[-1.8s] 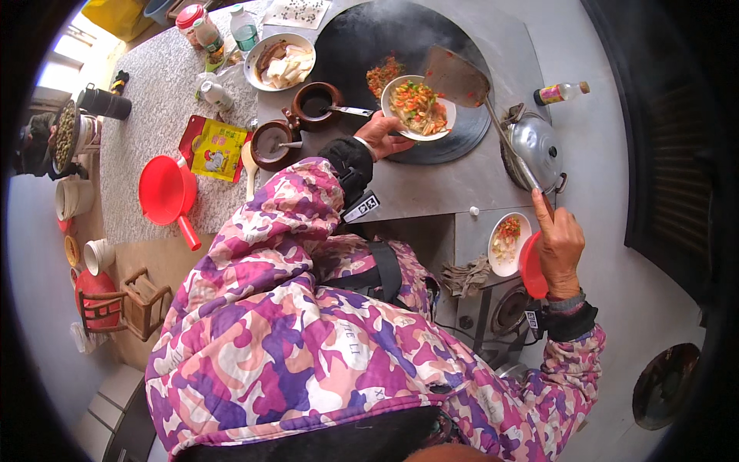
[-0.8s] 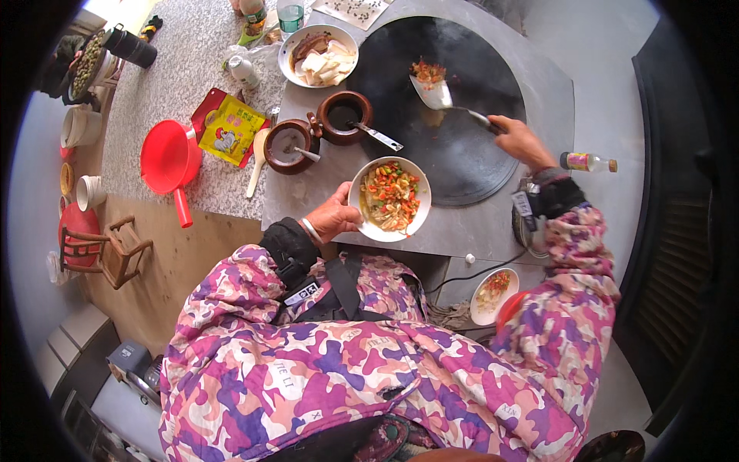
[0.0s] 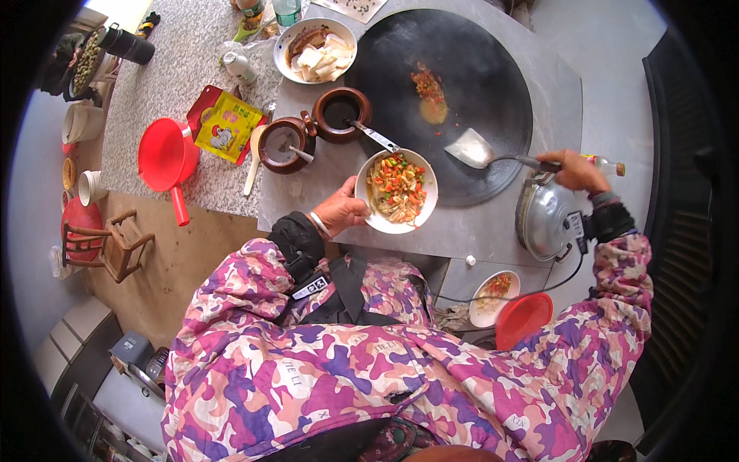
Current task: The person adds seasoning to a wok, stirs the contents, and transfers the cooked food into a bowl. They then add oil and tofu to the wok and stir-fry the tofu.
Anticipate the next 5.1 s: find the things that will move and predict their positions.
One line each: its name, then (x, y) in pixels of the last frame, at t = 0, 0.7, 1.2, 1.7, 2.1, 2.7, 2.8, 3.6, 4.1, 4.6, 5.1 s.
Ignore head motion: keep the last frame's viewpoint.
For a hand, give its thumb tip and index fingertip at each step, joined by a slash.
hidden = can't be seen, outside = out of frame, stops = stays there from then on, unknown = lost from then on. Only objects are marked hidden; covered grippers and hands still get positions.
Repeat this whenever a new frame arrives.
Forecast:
white serving bowl: (396, 191) (412, 157) (434, 118) (423, 117) (429, 132) (409, 187) (409, 185) (421, 174) (447, 107) (447, 120) (368, 137)
long metal spatula: (506, 158) (478, 91) (487, 163) (510, 171) (506, 170) (486, 97) (508, 134) (485, 80) (526, 149) (515, 160) (432, 164)
left hand: (368, 212)/(374, 180) (389, 183)/(390, 156) (413, 145)/(412, 125) (401, 149)/(395, 123) (402, 160)/(404, 134) (378, 209)/(383, 177) (380, 208)/(384, 178) (391, 195)/(396, 168) (417, 135)/(414, 114) (420, 143)/(418, 121) (276, 189)/(290, 158)
right hand: (552, 175)/(533, 156) (507, 169)/(509, 138) (526, 267)/(524, 236) (541, 277)/(540, 250) (531, 233)/(533, 206) (540, 138)/(522, 117) (558, 155)/(539, 136) (520, 161)/(522, 132) (560, 267)/(557, 240) (526, 266)/(536, 243) (442, 242)/(444, 225)

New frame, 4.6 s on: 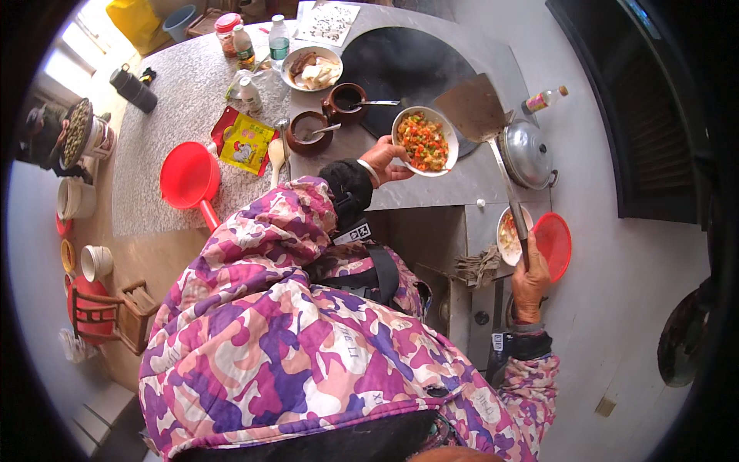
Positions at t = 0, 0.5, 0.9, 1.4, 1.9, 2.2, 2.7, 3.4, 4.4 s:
white serving bowl: (425, 141) (325, 179) (243, 142) (157, 118) (206, 108) (222, 105) (259, 179) stops
long metal spatula: (499, 159) (428, 172) (440, 214) (453, 239) (521, 226) (558, 213) (571, 212) (640, 278) outside
left hand: (410, 157)/(405, 139) (279, 212)/(289, 182) (201, 181)/(213, 159) (139, 149)/(147, 139) (204, 124)/(206, 117) (216, 129)/(219, 122) (284, 342)/(280, 337) (270, 425)/(271, 423) (197, 461)/(198, 461)
right hand: (526, 255)/(532, 230) (445, 244)/(445, 229) (443, 272)/(436, 259) (470, 306)/(460, 292) (523, 283)/(520, 282) (560, 250)/(560, 244) (586, 235)/(583, 223) (628, 323)/(641, 309) outside

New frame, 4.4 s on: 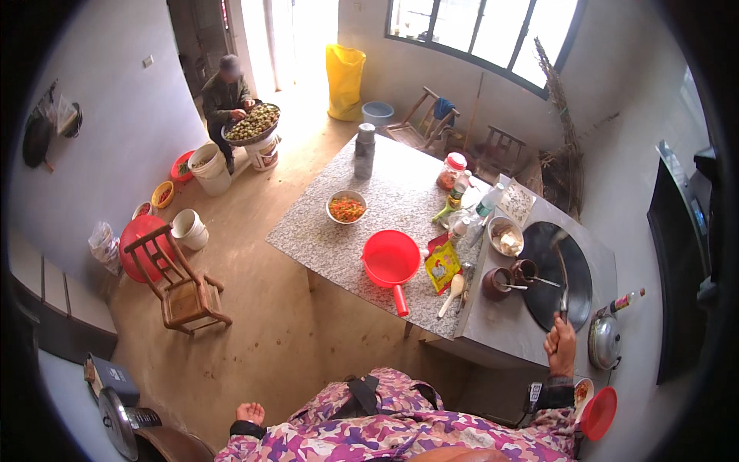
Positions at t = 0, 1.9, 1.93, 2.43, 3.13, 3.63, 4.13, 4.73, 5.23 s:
long metal spatula: (563, 275) (455, 266) (455, 266) hidden hidden hidden hidden hidden hidden
left hand: (246, 401)/(248, 402) (258, 232)/(260, 232) (255, 224)/(257, 225) (256, 179)/(259, 180) (281, 117)/(283, 119) (283, 123)/(284, 126) (278, 124)/(279, 128) (374, 67)/(376, 68) (404, 52)/(406, 53)
right hand: (554, 319)/(552, 313) (374, 253)/(373, 255) (361, 239)/(361, 242) (322, 162)/(320, 165) (325, 114)/(324, 116) (336, 120)/(335, 122) (338, 125)/(338, 126) (371, 118)/(371, 119) (395, 128)/(396, 129)

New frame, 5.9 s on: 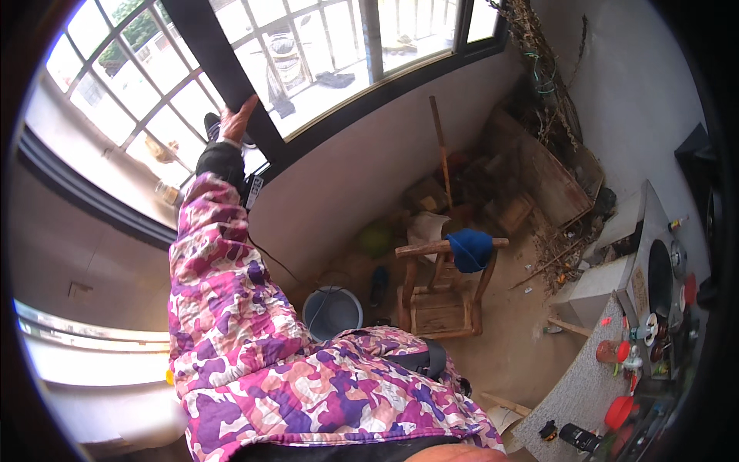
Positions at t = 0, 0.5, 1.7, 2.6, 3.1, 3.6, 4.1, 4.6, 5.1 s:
black-framed sliding window pane: (303, 58) (331, 40) (384, 11) outside stops
left hand: (255, 99)/(240, 93) (285, 83)/(273, 76) (328, 43)/(341, 45) (365, 273)/(366, 261) (425, 314)/(426, 312) (454, 326)/(451, 326) (464, 346)/(460, 345) (461, 401)/(455, 398) (478, 422)/(473, 419)
right hand: (481, 406)/(479, 403) (486, 399)/(485, 397) (400, 420)/(396, 419) (377, 461)/(377, 459) (337, 454)/(338, 451) outside outside outside outside

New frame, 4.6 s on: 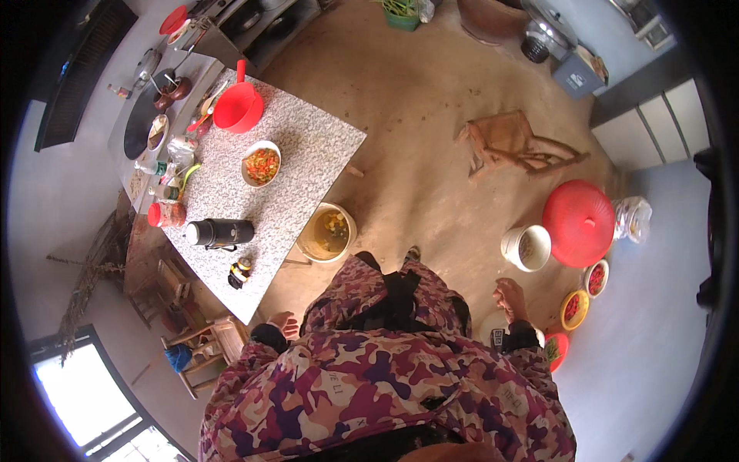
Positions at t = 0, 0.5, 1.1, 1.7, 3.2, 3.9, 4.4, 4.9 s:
left hand: (294, 315)/(295, 319) (333, 268)/(333, 273) (371, 214)/(374, 220) (410, 156)/(415, 162) (331, 46)/(338, 47) (370, 32)/(369, 38) (361, 32)/(361, 36) (356, 47)/(355, 46)
right hand: (499, 288)/(495, 284) (519, 188)/(514, 185) (513, 109)/(509, 112) outside outside outside outside outside

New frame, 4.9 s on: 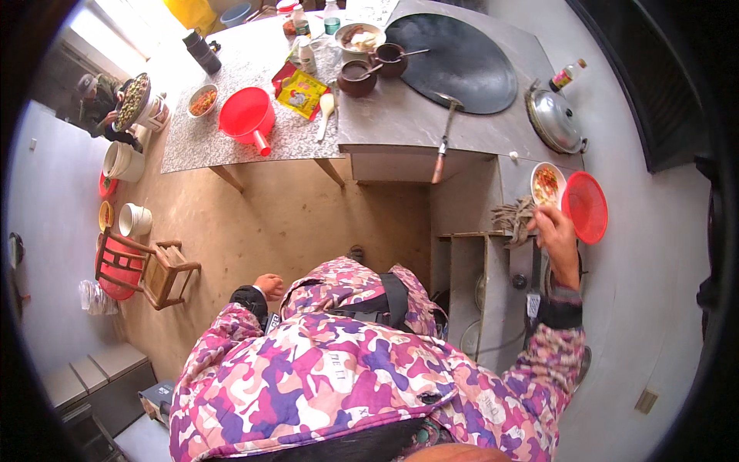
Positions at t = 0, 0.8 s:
left hand: (282, 282)/(280, 281) (247, 287)/(253, 290)
right hand: (540, 214)/(534, 213) (396, 29)/(398, 33)

